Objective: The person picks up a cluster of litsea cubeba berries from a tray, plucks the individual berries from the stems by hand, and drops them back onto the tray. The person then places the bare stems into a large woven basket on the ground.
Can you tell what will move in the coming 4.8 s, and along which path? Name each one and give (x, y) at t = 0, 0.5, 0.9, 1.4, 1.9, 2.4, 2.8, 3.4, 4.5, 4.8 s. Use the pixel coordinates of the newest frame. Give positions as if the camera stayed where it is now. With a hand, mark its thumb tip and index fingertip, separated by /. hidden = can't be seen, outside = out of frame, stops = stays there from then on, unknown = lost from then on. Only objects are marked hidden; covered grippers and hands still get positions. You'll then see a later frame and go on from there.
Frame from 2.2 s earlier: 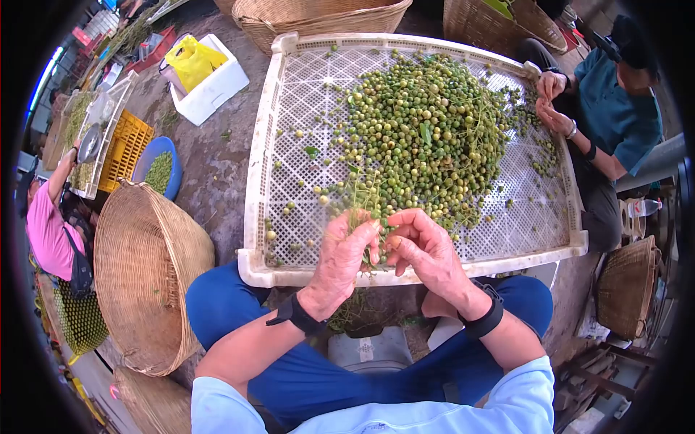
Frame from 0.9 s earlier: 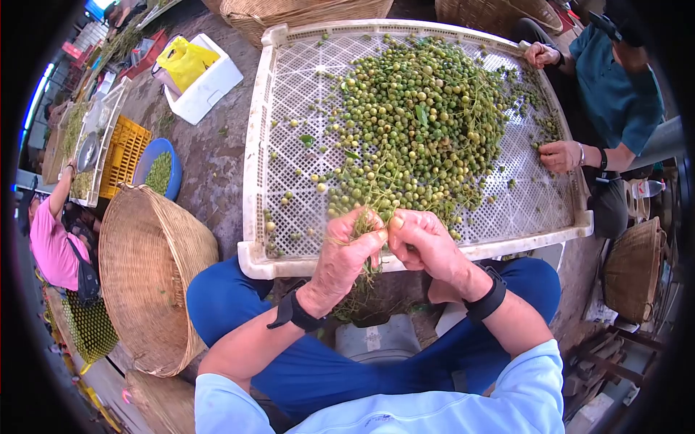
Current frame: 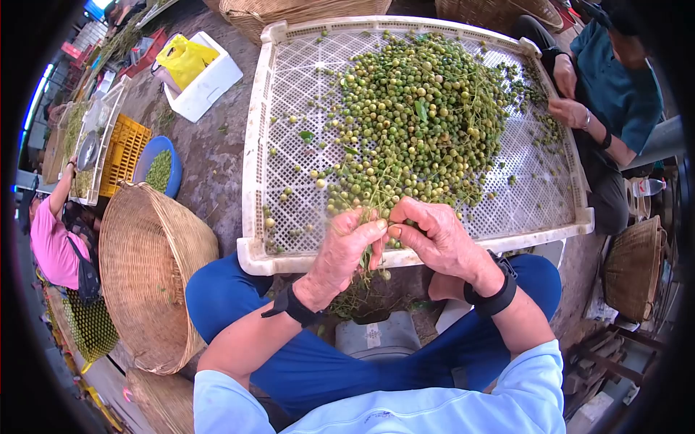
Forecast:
berry cluster with green stems: (370, 220) (365, 215) (355, 218) (323, 195) (314, 199) (253, 194) (250, 197) (341, 195) (363, 201) (365, 203)
left hand: (383, 223)/(386, 230) (374, 222)/(379, 233) (369, 222)/(372, 234) (335, 194)/(343, 206) (325, 196)/(333, 206) (252, 174)/(258, 177) (260, 190)/(268, 191) (359, 198)/(367, 201) (381, 209)/(380, 201) (380, 210)/(386, 206)
right hand: (395, 229)/(401, 225) (401, 201)/(393, 218) (398, 208)/(395, 230) (375, 205)/(368, 200) (370, 233)/(361, 232) (359, 187)/(350, 172) (345, 159)/(343, 160) (387, 202)/(387, 207) (413, 180)/(407, 189) (393, 195)/(391, 203)

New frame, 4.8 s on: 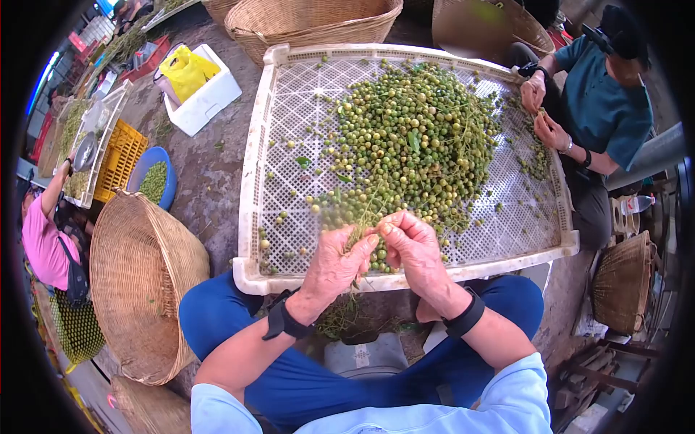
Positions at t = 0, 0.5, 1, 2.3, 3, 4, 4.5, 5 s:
berry cluster with green stems: (359, 230) (343, 235) (399, 311) hidden hidden hidden hidden hidden
left hand: (374, 237)/(379, 233) (358, 224)/(360, 215) (418, 286)/(420, 272) (384, 241)/(387, 234) (358, 218)/(356, 226) (315, 209)/(325, 210) (369, 227)/(375, 239) (373, 257)/(372, 265)
right hand: (386, 224)/(384, 231) (381, 235)/(376, 236) (441, 322)/(439, 296) (406, 233)/(405, 238) (408, 223)/(398, 220) (376, 187)/(378, 183) (385, 216)/(385, 216) (370, 249)/(372, 253)

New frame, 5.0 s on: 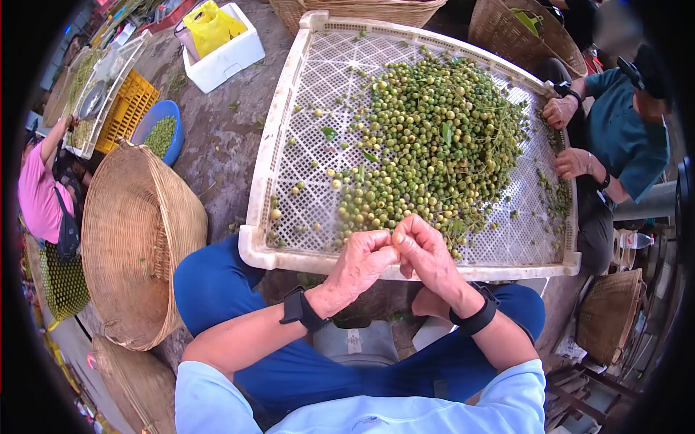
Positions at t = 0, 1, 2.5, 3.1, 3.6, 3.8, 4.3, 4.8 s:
left hand: (398, 246)/(396, 254) (369, 220)/(373, 224) (323, 180)/(337, 187) (354, 196)/(362, 202) (373, 206)/(386, 224) (341, 187)/(350, 213) (257, 155)/(274, 188) (269, 164)/(277, 194)
right hand: (396, 236)/(397, 241) (425, 203)/(429, 204) (386, 186)/(388, 183) (408, 205)/(420, 206) (383, 231)/(383, 224) (386, 230)/(377, 212) (359, 170)/(363, 167) (371, 155)/(373, 150)

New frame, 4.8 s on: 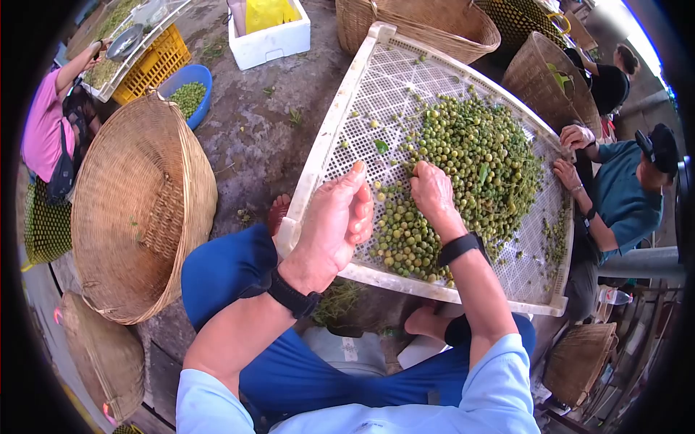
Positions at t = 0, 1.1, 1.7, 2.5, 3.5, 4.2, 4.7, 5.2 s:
left hand: (358, 165)/(361, 197) (401, 260)/(400, 289) (370, 339)/(382, 327) (435, 264)/(435, 263) (435, 275)/(433, 269) (398, 253)/(403, 241) (395, 269)/(399, 248) (385, 237)/(384, 226)
right hand: (417, 177)/(419, 173) (402, 322)/(405, 311) (428, 202)/(424, 194) (441, 268)/(436, 272) (445, 266)/(439, 276) (411, 307)/(408, 304) (421, 272)/(422, 269) (419, 208)/(424, 206)

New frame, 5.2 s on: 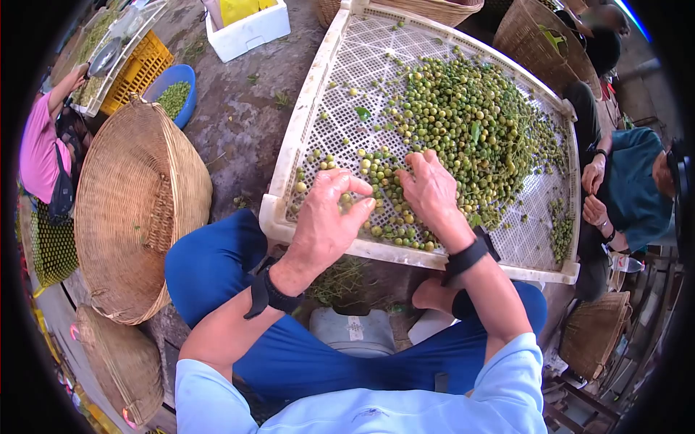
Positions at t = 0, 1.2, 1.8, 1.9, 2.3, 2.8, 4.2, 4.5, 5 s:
left hand: (366, 203)/(363, 191) (409, 226)/(410, 220) (382, 229)/(383, 220) (393, 239)/(393, 229) (393, 237)/(393, 230) (398, 206)/(395, 209) (379, 253)/(379, 249) (369, 318)/(376, 303) (348, 243)/(347, 241)
right hand: (406, 172)/(412, 170) (422, 218)/(420, 224) (409, 297)/(413, 292) (409, 295)/(416, 289) (426, 281)/(427, 274) (424, 239)/(421, 234) (372, 233)/(377, 227) (375, 226)/(377, 222) (405, 221)/(404, 227)

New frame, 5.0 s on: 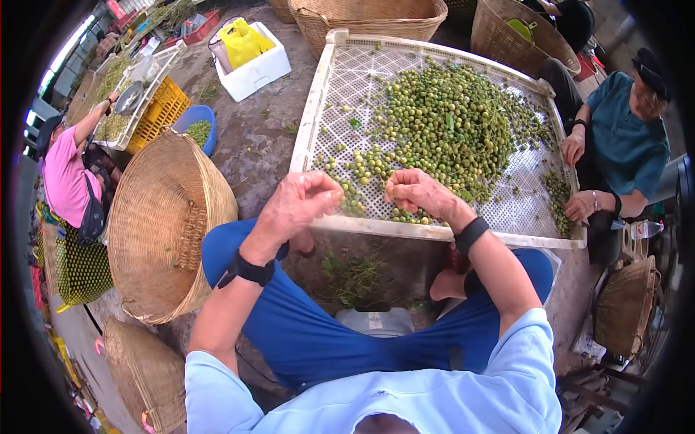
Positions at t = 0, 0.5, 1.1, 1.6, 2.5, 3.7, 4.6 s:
left hand: (339, 198)/(340, 200) (371, 167)/(369, 164) (354, 173)/(348, 168) (402, 187)/(400, 185) (404, 177)/(405, 170) (390, 180)/(381, 178) (361, 153)/(359, 156)
right hand: (391, 192)/(392, 198) (400, 262)/(401, 259) (393, 189)/(397, 181) (409, 179)/(409, 188) (420, 174)/(417, 185) (425, 239)/(422, 235) (422, 193)/(420, 187)

